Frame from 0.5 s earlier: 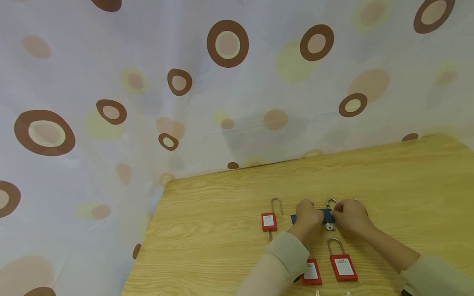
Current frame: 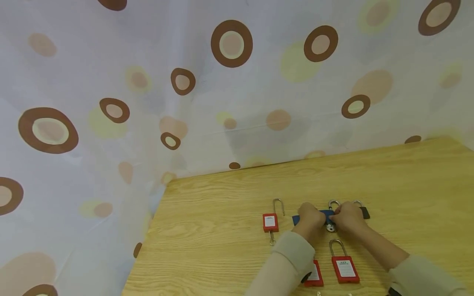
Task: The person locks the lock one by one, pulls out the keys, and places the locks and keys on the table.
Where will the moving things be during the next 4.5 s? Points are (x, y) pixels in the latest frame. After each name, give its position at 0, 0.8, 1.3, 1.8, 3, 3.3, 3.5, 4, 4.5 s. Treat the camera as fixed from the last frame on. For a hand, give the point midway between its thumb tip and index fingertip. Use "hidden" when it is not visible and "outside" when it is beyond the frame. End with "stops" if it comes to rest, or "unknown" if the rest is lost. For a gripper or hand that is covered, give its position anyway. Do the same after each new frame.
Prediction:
large blue padlock: (327, 216) (326, 209) (316, 223) (317, 251) (326, 266) (322, 265) (321, 265) (323, 271) (323, 269)
silver keys of large blue padlock: (331, 228) (329, 222) (323, 239) (325, 270) (331, 285) (326, 284) (325, 285) (327, 291) (326, 290)
right hand: (335, 218) (334, 205) (325, 218) (326, 242) (320, 233) (319, 233) (318, 234) (323, 241) (324, 242)

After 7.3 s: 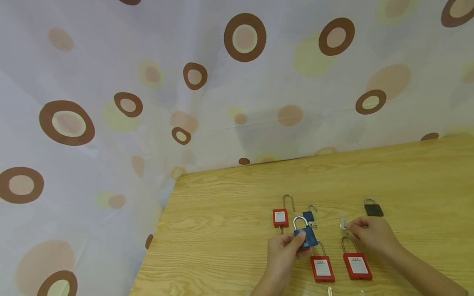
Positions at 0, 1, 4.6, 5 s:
large blue padlock: (306, 237) (308, 240) (334, 209) (334, 209)
left hand: (308, 230) (311, 233) (310, 209) (313, 206)
right hand: (348, 226) (351, 229) (316, 208) (317, 207)

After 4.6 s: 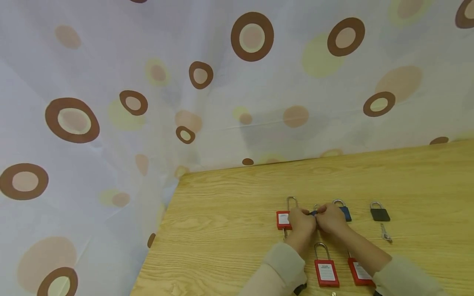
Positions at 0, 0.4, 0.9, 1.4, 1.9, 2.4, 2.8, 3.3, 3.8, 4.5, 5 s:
small blue padlock: (314, 214) (316, 212) (318, 238) (328, 254) (337, 262) (335, 265) (333, 263) (332, 265) (333, 259) (324, 249) (316, 241)
silver keys of small blue padlock: hidden (320, 222) (324, 252) (330, 267) (340, 276) (337, 278) (334, 277) (333, 279) (335, 274) (327, 262) (325, 262)
left hand: (315, 211) (318, 209) (328, 233) (335, 246) (345, 257) (342, 257) (338, 253) (338, 255) (337, 250) (330, 239) (318, 230)
right hand: (320, 211) (322, 210) (327, 236) (336, 242) (335, 240) (331, 239) (333, 242) (334, 247) (332, 240) (330, 257) (327, 258)

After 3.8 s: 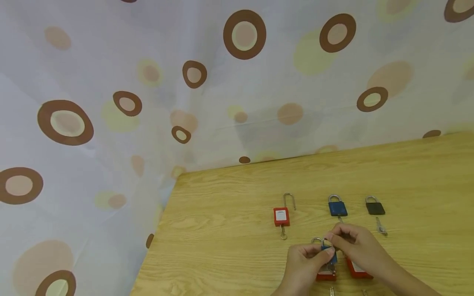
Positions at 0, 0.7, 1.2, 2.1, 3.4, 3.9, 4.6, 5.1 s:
small blue padlock: (330, 253) (320, 244) (312, 236) (290, 238) (310, 205) (310, 211) stops
silver keys of small blue padlock: (332, 268) (324, 257) (322, 257) (315, 227) stops
left hand: (333, 244) (326, 234) (314, 225) (296, 228) (312, 202) (311, 208) (284, 204) (281, 212)
right hand: (328, 234) (327, 252) (324, 253) (322, 225) (315, 201) (317, 208) (304, 203) (292, 215)

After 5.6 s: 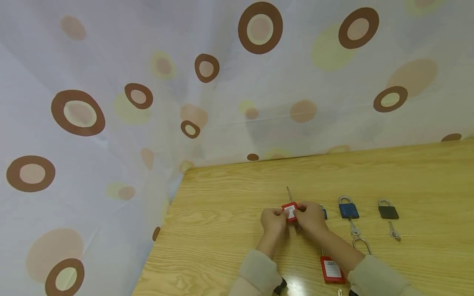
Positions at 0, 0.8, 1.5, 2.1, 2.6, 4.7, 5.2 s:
red padlock with white label: (290, 212) (314, 239) (335, 268) (333, 265) (317, 243) (272, 214) (275, 227)
silver keys of red padlock: (296, 228) (320, 259) (337, 291) (336, 289) (326, 267) hidden (295, 234)
left hand: (291, 210) (318, 229) (337, 255) (335, 250) (321, 232) (280, 207) (279, 216)
right hand: (299, 208) (320, 225) (328, 219) (322, 224) (327, 241) unknown

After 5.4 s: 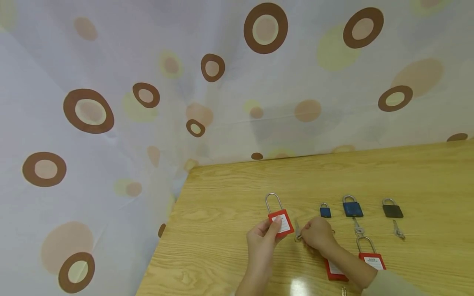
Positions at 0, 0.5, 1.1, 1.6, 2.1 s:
red padlock with white label: (281, 224) (284, 224) (288, 220) (295, 203) (296, 210)
left hand: (284, 214) (288, 215) (288, 211) (296, 200) (296, 206)
right hand: (307, 232) (311, 232) (299, 210) (304, 200) (304, 206)

